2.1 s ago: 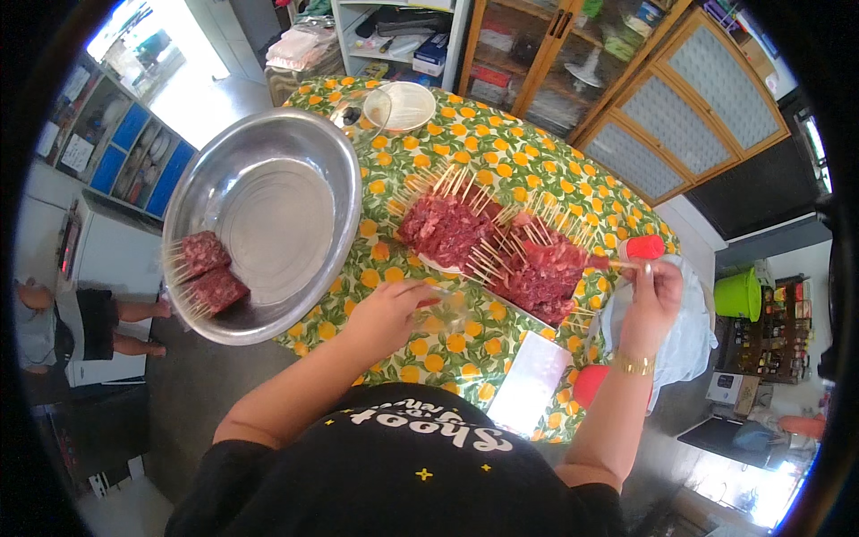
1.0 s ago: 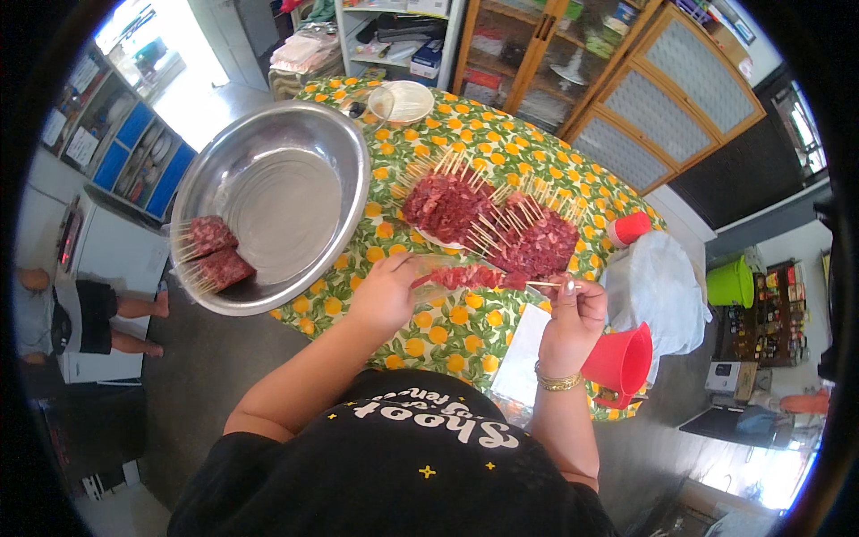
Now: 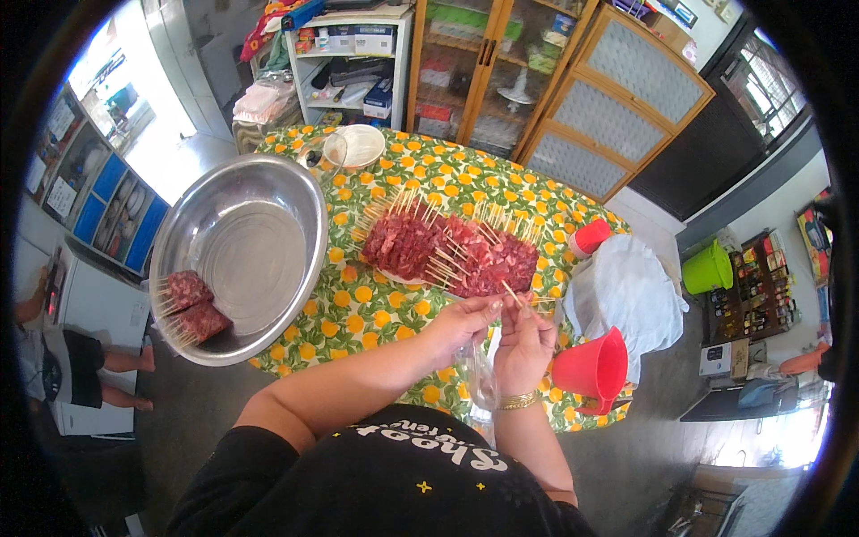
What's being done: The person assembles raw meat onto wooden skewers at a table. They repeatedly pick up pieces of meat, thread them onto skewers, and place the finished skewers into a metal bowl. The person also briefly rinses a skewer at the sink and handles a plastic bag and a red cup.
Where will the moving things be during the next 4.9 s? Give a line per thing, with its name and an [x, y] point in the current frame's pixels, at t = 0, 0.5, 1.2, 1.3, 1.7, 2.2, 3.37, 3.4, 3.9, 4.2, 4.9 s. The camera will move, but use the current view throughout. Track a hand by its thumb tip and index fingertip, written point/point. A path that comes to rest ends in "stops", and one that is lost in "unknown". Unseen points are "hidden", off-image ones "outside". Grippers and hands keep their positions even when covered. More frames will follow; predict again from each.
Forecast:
clear plastic bag: [479, 373] [464, 382] [454, 391] [454, 393] [455, 400] [476, 447] outside outside outside outside hidden
raw meat skewer: [485, 258] [458, 249] [456, 237] [458, 236] [453, 242] [483, 298] outside outside outside hidden hidden
left hand: [497, 301]/[506, 299] [485, 301]/[492, 303] [473, 323]/[474, 331] [471, 328]/[470, 336] [473, 335]/[474, 339] [495, 381]/[497, 380] outside outside outside unknown
right hand: [528, 314]/[534, 317] [497, 323]/[494, 324] [453, 284]/[459, 274] [457, 280]/[462, 274] [472, 281]/[473, 278] [549, 336]/[550, 329] outside unknown

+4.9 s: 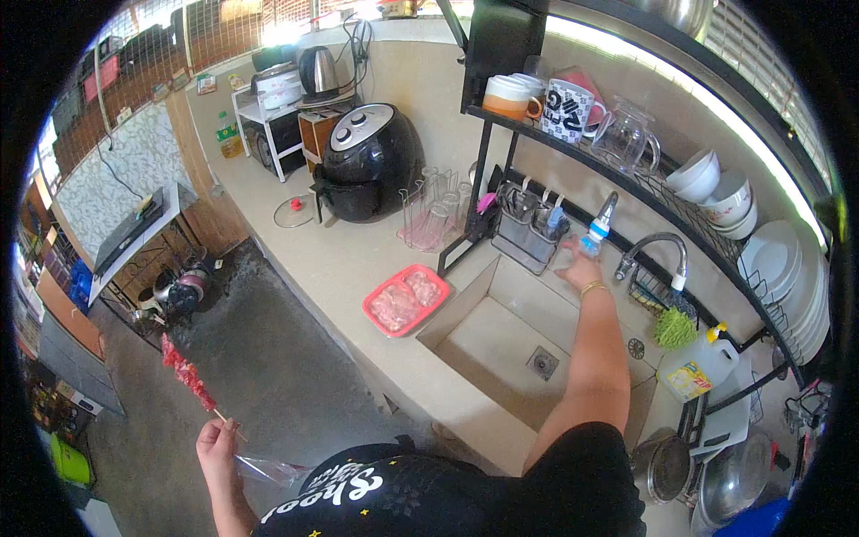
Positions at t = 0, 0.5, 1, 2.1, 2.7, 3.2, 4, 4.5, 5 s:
clear plastic bag: [272, 471] [298, 455] [312, 456] [286, 458] outside outside hidden hidden hidden
raw meat skewer: [189, 375] [223, 352] [230, 351] [184, 381] [149, 533] hidden hidden hidden hidden
left hand: [228, 420]/[230, 425] [254, 401]/[256, 406] [262, 404]/[265, 408] [244, 415]/[247, 417] outside outside unknown
right hand: [555, 271]/[564, 244] [550, 316]/[553, 306] [561, 301]/[560, 298] [527, 337]/[526, 330] [227, 425]/[197, 454] [295, 531]/[290, 517] unknown

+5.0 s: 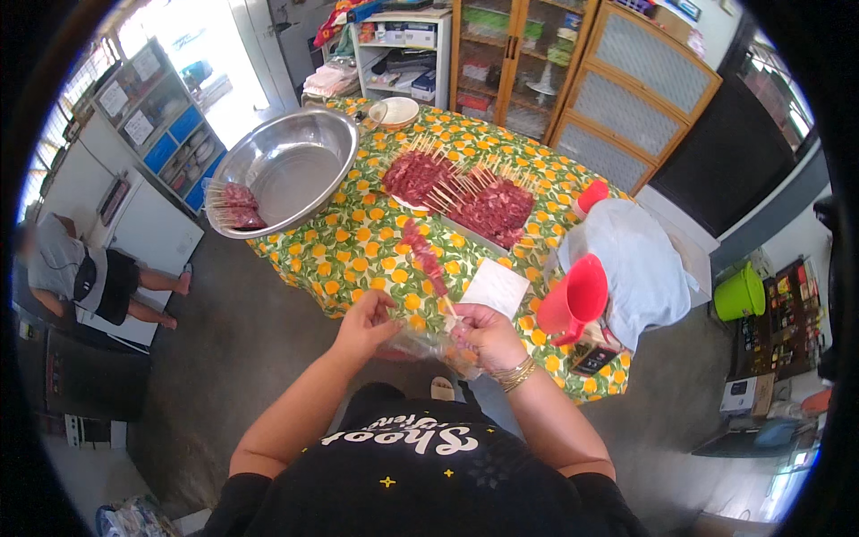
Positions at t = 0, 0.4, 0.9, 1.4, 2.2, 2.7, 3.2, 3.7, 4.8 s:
clear plastic bag: [423, 346] [405, 240] [386, 236] [383, 226] [392, 246] [392, 241] stops
raw meat skewer: [425, 259] [447, 218] [421, 269] [409, 245] [401, 242] [403, 236] hidden hidden hidden
left hand: [401, 320]/[393, 308] [391, 237]/[395, 231] [386, 272]/[396, 260] [378, 248]/[386, 237] [387, 287]/[399, 281] [384, 278]/[397, 265] [384, 277]/[397, 264] [383, 280]/[395, 267] [383, 269]/[396, 256]
right hand: [452, 330]/[447, 311] [460, 290]/[459, 279] [447, 329]/[444, 324] [439, 296]/[432, 292] [421, 276]/[420, 273] [440, 266]/[445, 266] [518, 234]/[517, 233] [489, 181]/[490, 181] [559, 215]/[554, 211]

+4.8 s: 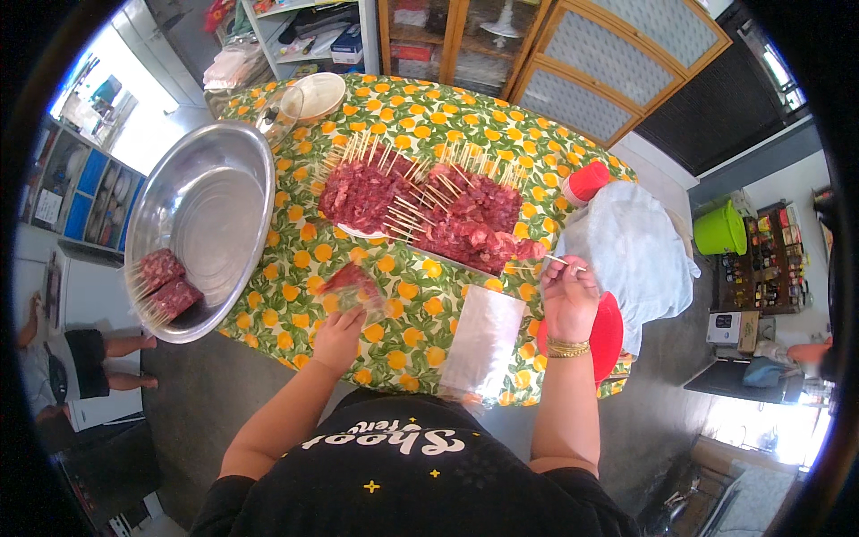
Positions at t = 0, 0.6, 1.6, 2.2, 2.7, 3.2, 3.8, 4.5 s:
raw meat skewer: [503, 246] [396, 314] hidden hidden hidden hidden hidden hidden
raw meat skewer: hidden hidden hidden [502, 263] [445, 307] [405, 316] [391, 314] hidden
left hand: [352, 333]/[363, 313] [365, 325]/[372, 303] [370, 339]/[380, 318] [367, 335]/[377, 314] [370, 324]/[379, 307] [372, 327]/[378, 303] [378, 329]/[384, 305] [375, 354]/[384, 337]
right hand: [573, 264]/[567, 258] [446, 320]/[441, 319] [448, 181]/[446, 180] [565, 271]/[565, 272] [508, 311]/[509, 313] [462, 321]/[465, 322] [440, 325]/[442, 325] [441, 252]/[442, 241]

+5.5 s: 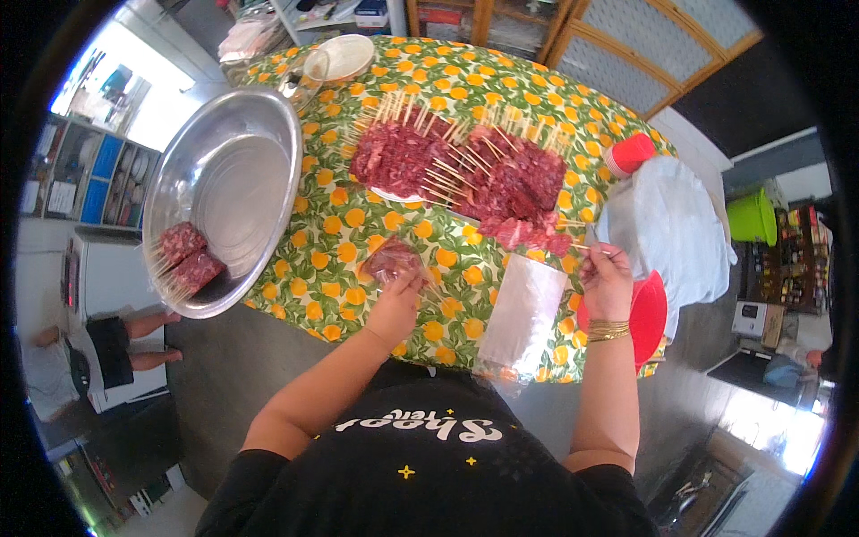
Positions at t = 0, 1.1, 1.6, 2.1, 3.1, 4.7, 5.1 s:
raw meat skewer: [526, 235] [398, 285] hidden hidden hidden hidden hidden
raw meat skewer: hidden hidden hidden [536, 165] [548, 234] [405, 278] [410, 275]
left hand: [411, 301]/[421, 278] [422, 323]/[431, 295] [419, 322]/[426, 296] [420, 316]/[429, 293] [413, 314]/[423, 291] [426, 317]/[435, 290] [427, 326]/[438, 301]
right hand: [597, 245]/[599, 246] [429, 316]/[433, 315] [509, 136]/[512, 133] [575, 135]/[580, 135] [634, 221]/[638, 214] [450, 302]/[453, 300] [451, 292]/[459, 286]

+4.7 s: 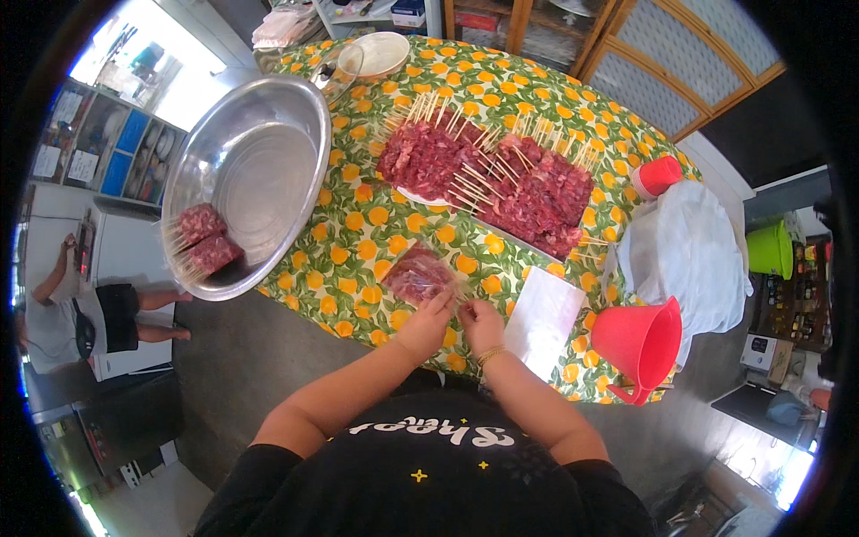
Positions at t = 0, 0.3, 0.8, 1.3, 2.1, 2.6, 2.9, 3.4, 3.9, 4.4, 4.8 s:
raw meat skewer: hidden hidden hidden [505, 168] [463, 214] [422, 197] [448, 187] [614, 372] outside outside outside
left hand: [440, 322]/[452, 296] [441, 332]/[454, 307] [438, 329]/[450, 307] [442, 330]/[457, 307] [502, 288]/[512, 279] [487, 270]/[497, 255] [479, 291]/[488, 282] [524, 437]/[538, 435] outside outside outside
right hand: [466, 309]/[469, 308] [468, 299]/[477, 294] [539, 163]/[543, 160] [533, 146]/[539, 146] [560, 244]/[557, 236] [509, 287]/[504, 276] [514, 302]/[523, 281] [537, 445]/[550, 425] outside outside outside

